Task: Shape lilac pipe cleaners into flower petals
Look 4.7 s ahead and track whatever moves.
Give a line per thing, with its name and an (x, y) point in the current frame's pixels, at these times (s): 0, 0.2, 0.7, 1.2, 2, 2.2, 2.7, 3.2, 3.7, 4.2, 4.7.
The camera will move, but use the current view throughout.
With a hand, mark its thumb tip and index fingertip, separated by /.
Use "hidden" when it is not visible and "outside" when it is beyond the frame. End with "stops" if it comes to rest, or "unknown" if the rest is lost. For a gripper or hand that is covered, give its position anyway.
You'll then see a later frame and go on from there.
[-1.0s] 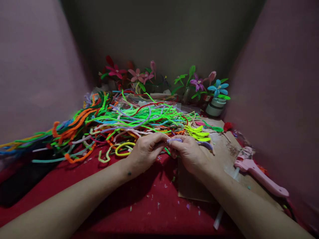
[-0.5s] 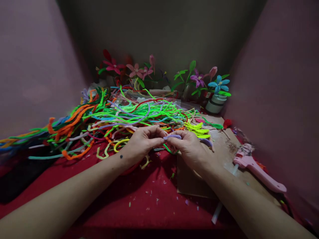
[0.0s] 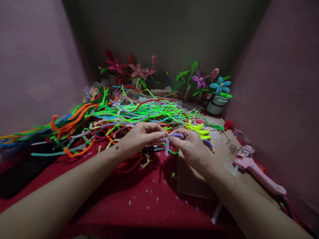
folded lilac pipe cleaner petal: (170, 136) (169, 139) (168, 142) (173, 136) (163, 150) (165, 149) (173, 134) (173, 135) (167, 147) (171, 138) (166, 142)
left hand: (166, 137)/(166, 140) (168, 142)/(166, 145) (167, 145)/(163, 149) (166, 144)/(166, 145) (163, 144)/(166, 169) (166, 148)/(160, 161) (167, 146)/(162, 153) (173, 141)/(170, 150) (171, 146)/(167, 154) (173, 142)/(169, 145) (167, 134)/(165, 135)
right hand: (170, 140)/(170, 143) (170, 141)/(168, 145) (169, 143)/(167, 148) (169, 142)/(173, 146) (167, 150)/(168, 152) (168, 149)/(168, 150) (170, 138)/(173, 143) (169, 135)/(168, 144) (171, 135)/(168, 143) (169, 134)/(166, 143) (165, 143)/(171, 150)

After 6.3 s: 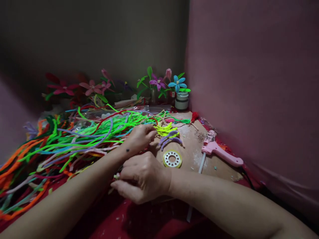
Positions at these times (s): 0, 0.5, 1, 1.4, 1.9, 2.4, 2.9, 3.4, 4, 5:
long lilac pipe cleaner: (104, 138) (104, 138) (104, 138) (107, 135) (111, 131) (133, 146) (123, 156) (124, 144) (106, 144) (85, 137)
right hand: (113, 186)/(127, 189) (113, 175)/(114, 181) (119, 172)/(119, 180) (123, 161)/(126, 172) (126, 147)/(124, 153) (130, 147)/(131, 151) (134, 141)/(134, 143) (145, 131)/(145, 130) (148, 126)/(141, 128) (123, 152)/(126, 150)

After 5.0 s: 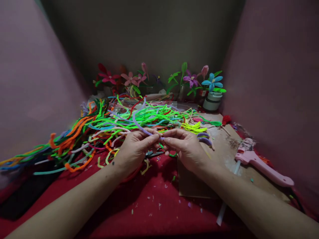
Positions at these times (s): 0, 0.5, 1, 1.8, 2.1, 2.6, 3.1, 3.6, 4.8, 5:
long lilac pipe cleaner: (136, 118) (146, 89) (145, 88) (179, 96) (159, 102) (157, 110) (146, 104) (144, 121) (133, 119) (134, 117)
scissors with red and yellow handles: (146, 156) (146, 156) (146, 156) (146, 156) (140, 158) (136, 146) (142, 147) (141, 148) (142, 150) (142, 150)
left hand: (159, 136)/(159, 137) (158, 135)/(157, 138) (155, 135)/(159, 135) (134, 162)/(135, 161) (131, 160)/(134, 160) (130, 152)/(140, 143) (133, 154)/(142, 141) (131, 156)/(141, 142) (132, 158)/(141, 145) (132, 159)/(141, 146)
right hand: (164, 139)/(165, 137) (162, 145)/(164, 147) (161, 146)/(162, 149) (166, 138)/(167, 137) (165, 138)/(166, 138) (165, 139)/(166, 138) (166, 139)/(171, 143) (166, 141)/(166, 137) (168, 143)/(167, 127) (169, 143)/(167, 127)

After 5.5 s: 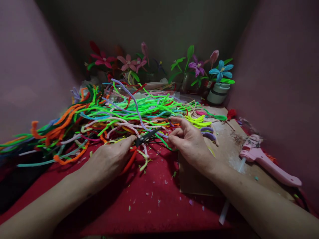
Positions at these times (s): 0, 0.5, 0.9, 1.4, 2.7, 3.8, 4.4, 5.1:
long lilac pipe cleaner: (136, 104) (117, 120) (120, 119) (128, 111) (132, 108) (133, 103) (121, 120) (130, 126)
scissors with red and yellow handles: (138, 142) (138, 145) (138, 146) (139, 148) (140, 129) (151, 124) (150, 126) (147, 134)
left hand: (126, 150)/(135, 140) (125, 153)/(136, 140) (128, 153)/(136, 141) (129, 156)/(137, 143) (142, 142)/(144, 124) (166, 134)/(160, 122) (146, 134)/(153, 118) (135, 140)/(147, 127)
right hand: (171, 137)/(168, 121) (171, 137)/(168, 117) (171, 137)/(168, 118) (171, 139)/(166, 118) (168, 138)/(167, 123) (166, 135)/(167, 136) (171, 127)/(171, 129) (173, 124)/(173, 126)

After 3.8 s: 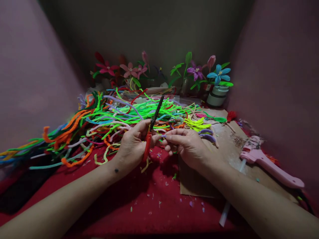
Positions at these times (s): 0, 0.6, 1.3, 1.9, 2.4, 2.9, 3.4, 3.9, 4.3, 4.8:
long lilac pipe cleaner: (134, 108) (123, 124) (131, 129) (132, 133) (130, 133) (130, 135) (131, 132) (132, 133) (131, 129) (132, 134)
scissors with red and yellow handles: (151, 127) (150, 129) (148, 137) (149, 139) (151, 140) (151, 141) (152, 141) (152, 142) (148, 136) (147, 146)
left hand: (165, 136)/(160, 125) (147, 137)/(153, 121) (137, 143)/(148, 130) (140, 146)/(150, 131) (144, 149)/(154, 137) (145, 151)/(153, 140) unknown
right hand: (165, 137)/(167, 138) (170, 130)/(170, 131) (171, 126)/(172, 128) (172, 129)/(172, 131) (170, 131)/(170, 132) (171, 131)/(170, 133) (169, 134)/(168, 134) (169, 136)/(168, 137) (171, 127)/(173, 131) (173, 128)/(174, 129)

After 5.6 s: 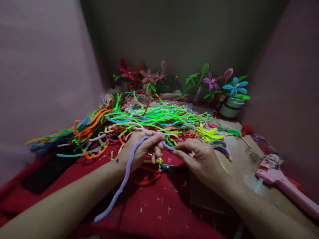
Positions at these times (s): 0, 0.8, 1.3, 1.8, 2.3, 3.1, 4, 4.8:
long lilac pipe cleaner: (131, 159) (137, 124) (137, 117) (164, 92) (145, 120) (151, 118) stops
scissors with red and yellow handles: (159, 168) (159, 168) (159, 168) (159, 166) (161, 146) (160, 142) (162, 144) (162, 145)
left hand: (165, 135)/(166, 143) (143, 120)/(148, 126) (130, 108)/(134, 113) (150, 164)/(152, 166) (147, 151)/(157, 144) (147, 150)/(158, 135) (147, 147)/(158, 136) (148, 152)/(158, 144)
right hand: (177, 151)/(174, 153) (177, 148)/(178, 151) (177, 150)/(180, 150) (187, 140)/(188, 137) (186, 138)/(187, 138) (186, 139)/(186, 140) (186, 144)/(185, 141) (186, 145)/(185, 142)

